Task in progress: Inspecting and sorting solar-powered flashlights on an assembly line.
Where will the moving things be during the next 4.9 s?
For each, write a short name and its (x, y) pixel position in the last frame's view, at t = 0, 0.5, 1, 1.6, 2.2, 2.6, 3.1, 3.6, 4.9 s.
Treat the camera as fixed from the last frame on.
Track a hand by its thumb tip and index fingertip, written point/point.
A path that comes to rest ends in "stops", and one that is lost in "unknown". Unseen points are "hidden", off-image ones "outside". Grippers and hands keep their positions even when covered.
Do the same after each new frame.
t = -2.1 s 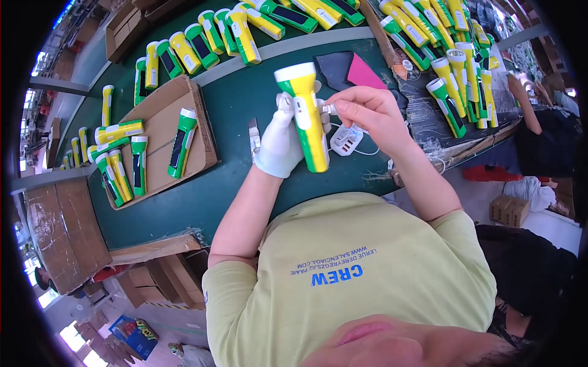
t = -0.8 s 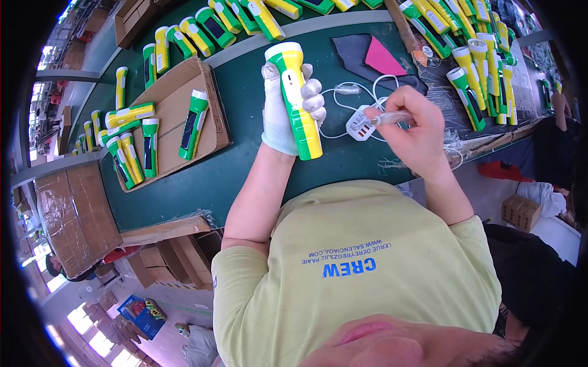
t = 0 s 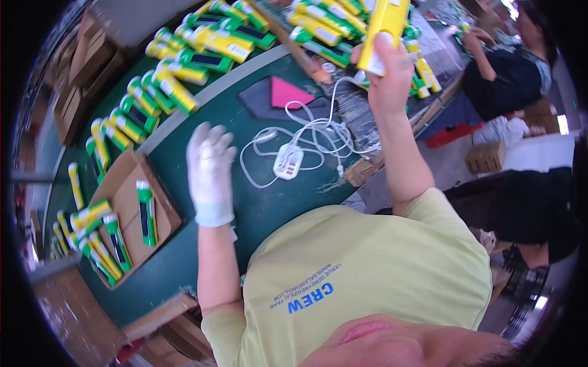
yellow-green solar flashlight: (386, 28) (407, 36) (401, 19) hidden hidden hidden hidden hidden hidden
yellow-green solar flashlight: (175, 90) (175, 90) (191, 73) (207, 97) (263, 101) (226, 139) (227, 147) (211, 141) (239, 174)
white charging cable: (329, 124) (346, 118) (336, 120) (325, 132) (318, 138) (310, 140) (321, 131) (314, 140) (281, 120)
left hand: (204, 142)/(206, 125) (163, 104)/(164, 107) (184, 77)/(190, 87) (210, 104)/(208, 98) (156, 149)/(146, 140) (222, 123)/(228, 113) (217, 130)/(228, 128) (198, 120)/(208, 111) (225, 153)/(241, 141)
right hand: (345, 66)/(336, 65) (406, 49)/(418, 48) (405, 29)/(407, 36) (310, 87)/(306, 84) (308, 69)/(298, 64) (287, 106)/(276, 90) (263, 158)/(254, 153) (275, 205)/(268, 207) (268, 150)/(266, 149)

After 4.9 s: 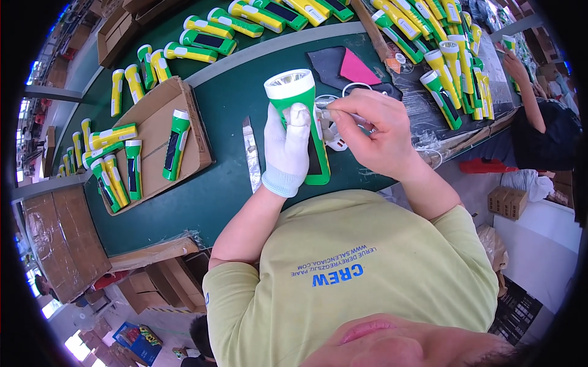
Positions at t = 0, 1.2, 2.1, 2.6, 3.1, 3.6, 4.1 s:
yellow-green solar flashlight: (301, 127) (272, 122) (498, 46) (344, 72) (346, 52) (352, 86) (481, 27)
white charging cable: (360, 87) (361, 102) (406, 112) (390, 138) (385, 113) (409, 116) (394, 100)
left hand: (294, 101)/(308, 96) (237, 87)/(281, 87) (287, 85)/(285, 72) (356, 82)/(339, 58) (241, 60)/(232, 46) (336, 104)/(326, 69) (168, 142)/(153, 132)
right hand: (339, 113)/(337, 111) (355, 124)/(378, 126) (424, 56)/(423, 46) (370, 83)/(352, 88) (386, 54)/(379, 39) (357, 119)/(353, 100) (472, 35)/(482, 43)

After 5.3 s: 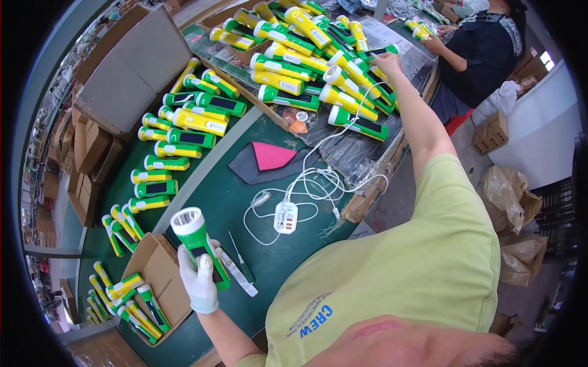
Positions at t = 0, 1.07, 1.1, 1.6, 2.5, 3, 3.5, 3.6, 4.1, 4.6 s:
yellow-green solar flashlight: (200, 248) (215, 229) (218, 229) (226, 223) (238, 238) (234, 242) (220, 243) (221, 238) (327, 71) (326, 32)
white charging cable: (322, 151) (289, 208) (291, 208) (287, 188) (305, 195) (298, 201) (265, 201) (278, 193) (306, 181) (313, 160)
left hand: (211, 254)/(200, 240) (213, 213)/(225, 206) (208, 216)/(223, 208) (219, 210)/(222, 202) (204, 227)/(238, 202) (227, 236)/(226, 217) (188, 231)/(213, 216) (195, 225)/(213, 210) (214, 238)/(189, 215) (173, 292)/(158, 291)
right hand: (369, 61)/(375, 61) (259, 197)/(250, 189) (263, 196)/(255, 193) (254, 228)/(244, 230) (253, 214)/(248, 214) (252, 228)/(246, 227) (279, 218)/(279, 207) (276, 232)/(283, 220) (302, 120)/(298, 119) (310, 39)/(321, 33)

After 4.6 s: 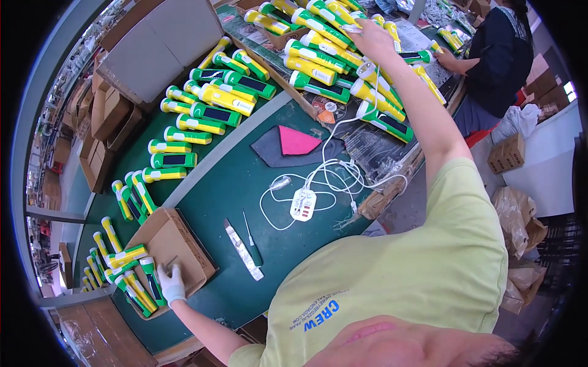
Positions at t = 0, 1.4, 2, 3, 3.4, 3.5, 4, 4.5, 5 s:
yellow-green solar flashlight: (153, 282) (285, 160) (253, 200) (260, 191) (267, 210) (265, 211) (261, 217) (235, 220) (255, 205)
white charging cable: (335, 151) (322, 188) (323, 192) (318, 189) (329, 183) (326, 184) (321, 190) (290, 187) (330, 182)
left hand: (175, 266)/(159, 264) (200, 197)/(220, 192) (227, 189)/(249, 183) (223, 191)/(248, 177) (230, 199)/(260, 183) (235, 202)/(257, 189) (254, 208)/(250, 197) (201, 209)/(225, 197) (245, 197)/(242, 180)
right hand: (347, 32)/(359, 28) (300, 138)/(293, 133) (297, 173)/(288, 171) (276, 223)/(269, 226) (268, 190)/(264, 189) (269, 193)/(265, 191) (269, 207)/(269, 207) (295, 208)/(305, 197) (285, 228)/(274, 202)

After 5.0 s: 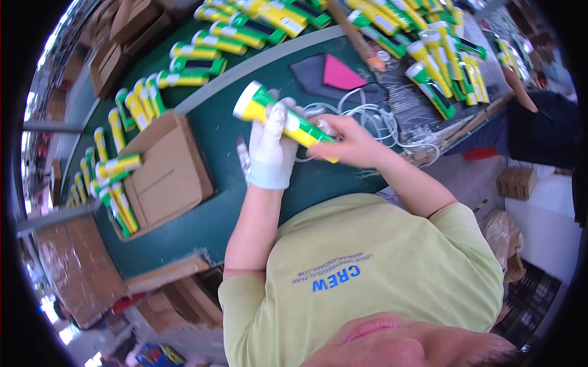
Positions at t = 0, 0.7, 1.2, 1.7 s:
yellow-green solar flashlight: (286, 122) (462, 54) (445, 39) hidden
yellow-green solar flashlight: (198, 65) (198, 65) (190, 66) (243, 56)
left hand: (281, 108)/(278, 92) (216, 89)/(220, 87) (199, 55)/(191, 66) (248, 92)/(239, 72)
right hand: (314, 157)/(308, 125) (466, 65)/(473, 68) (440, 55)/(447, 59) (368, 79)/(380, 88)

